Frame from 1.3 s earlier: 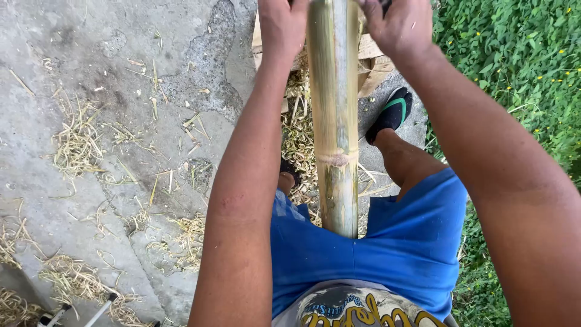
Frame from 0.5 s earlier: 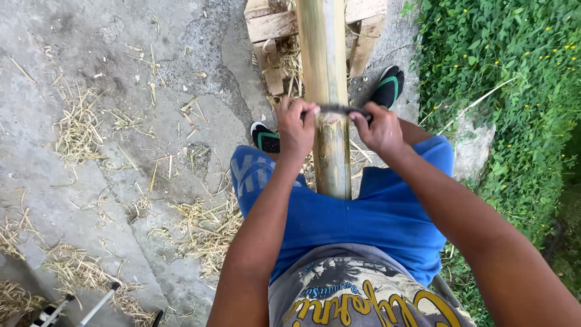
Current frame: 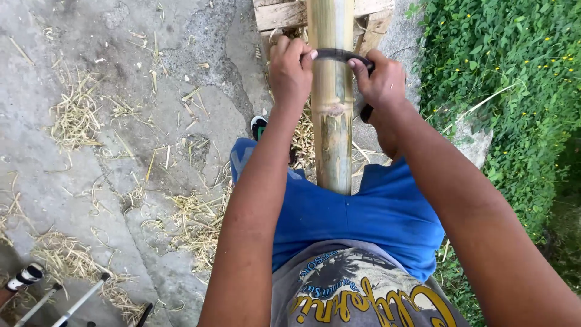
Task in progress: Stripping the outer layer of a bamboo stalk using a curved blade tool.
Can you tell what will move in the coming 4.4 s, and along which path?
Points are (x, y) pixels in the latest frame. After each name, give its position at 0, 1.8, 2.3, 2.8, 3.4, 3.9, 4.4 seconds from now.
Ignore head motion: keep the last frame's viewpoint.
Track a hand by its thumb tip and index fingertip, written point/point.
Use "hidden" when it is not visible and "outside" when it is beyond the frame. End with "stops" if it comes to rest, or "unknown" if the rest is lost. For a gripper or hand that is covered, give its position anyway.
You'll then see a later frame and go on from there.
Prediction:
curved metal blade with dark handle: (332, 54) hidden outside (325, 78) (322, 50) hidden hidden

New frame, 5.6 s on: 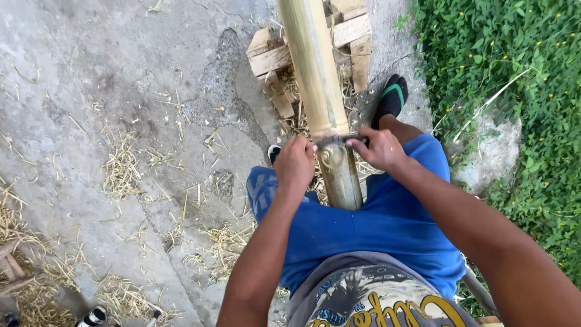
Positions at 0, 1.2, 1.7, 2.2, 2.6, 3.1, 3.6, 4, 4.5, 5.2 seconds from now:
curved metal blade with dark handle: (331, 141) hidden (312, 61) (326, 150) (311, 59) (311, 51) (311, 44) (311, 38) (317, 115) (308, 70)
left hand: (311, 141)/(308, 142) outside/(253, 2) (289, 68)/(285, 67) (306, 150)/(302, 151) (289, 58)/(285, 61) outside outside (289, 39)/(283, 37) (297, 120)/(292, 120) (285, 77)/(278, 79)
right hand: (349, 137)/(358, 133) outside/(320, 2) (327, 64)/(341, 70) (343, 144)/(354, 142) (329, 63)/(340, 68) unknown

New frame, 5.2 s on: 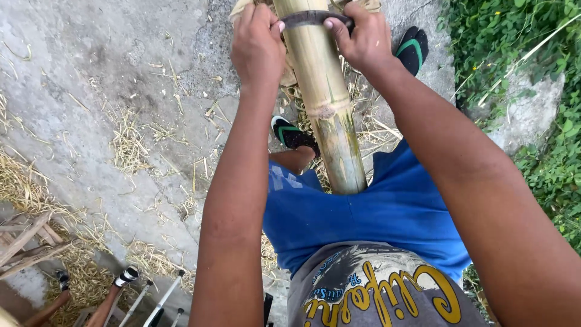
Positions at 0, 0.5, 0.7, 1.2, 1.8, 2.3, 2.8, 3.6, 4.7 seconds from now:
curved metal blade with dark handle: (306, 17) (323, 100) (326, 139) outside outside (313, 70) (316, 102) (318, 82) (308, 40)
left hand: (279, 29)/(272, 32) (300, 109)/(294, 110) (305, 141)/(299, 143) unknown
right hand: (325, 26)/(344, 28) (341, 100)/(357, 100) (345, 132)/(357, 129) outside (320, 3)/(324, 9) (333, 74)/(344, 81) (338, 102)/(346, 102) (340, 91)/(349, 93) (340, 52)/(349, 39)

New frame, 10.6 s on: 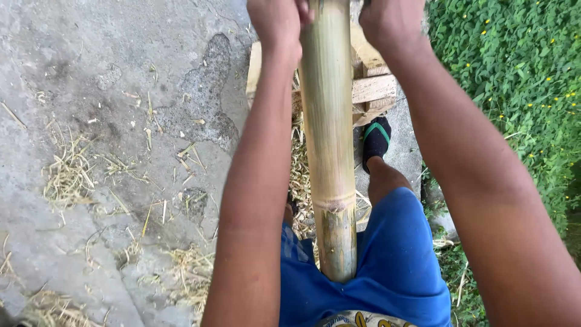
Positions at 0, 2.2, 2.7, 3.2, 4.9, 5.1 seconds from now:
curved metal blade with dark handle: hidden (327, 34) (330, 40) hidden (317, 51) (319, 102)
left hand: outside/(292, 6) (296, 25)/(302, 35) (298, 29)/(304, 38) outside (284, 42)/(285, 63) (292, 91)/(281, 107)
right hand: (384, 9)/(373, 5) (396, 18)/(387, 26) (384, 25)/(377, 29) outside unknown

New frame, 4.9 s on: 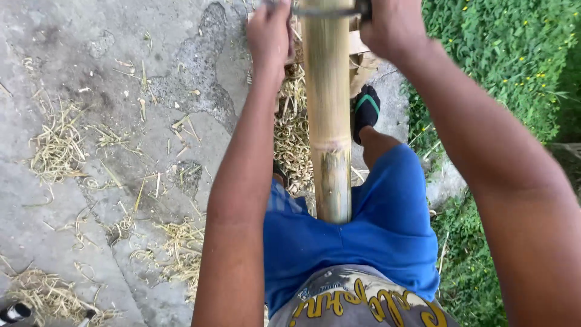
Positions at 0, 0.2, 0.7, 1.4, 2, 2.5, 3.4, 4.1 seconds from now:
curved metal blade with dark handle: (320, 13) (318, 68) (327, 125) (321, 89) (322, 90) (333, 190) (322, 73) (331, 176)
left hand: outside/(285, 24) (292, 54)/(279, 71) (312, 136)/(304, 134) (309, 85)/(301, 82) (310, 87)/(298, 89) (320, 182)/(310, 187) (309, 75)/(300, 74) (317, 176)/(309, 179)

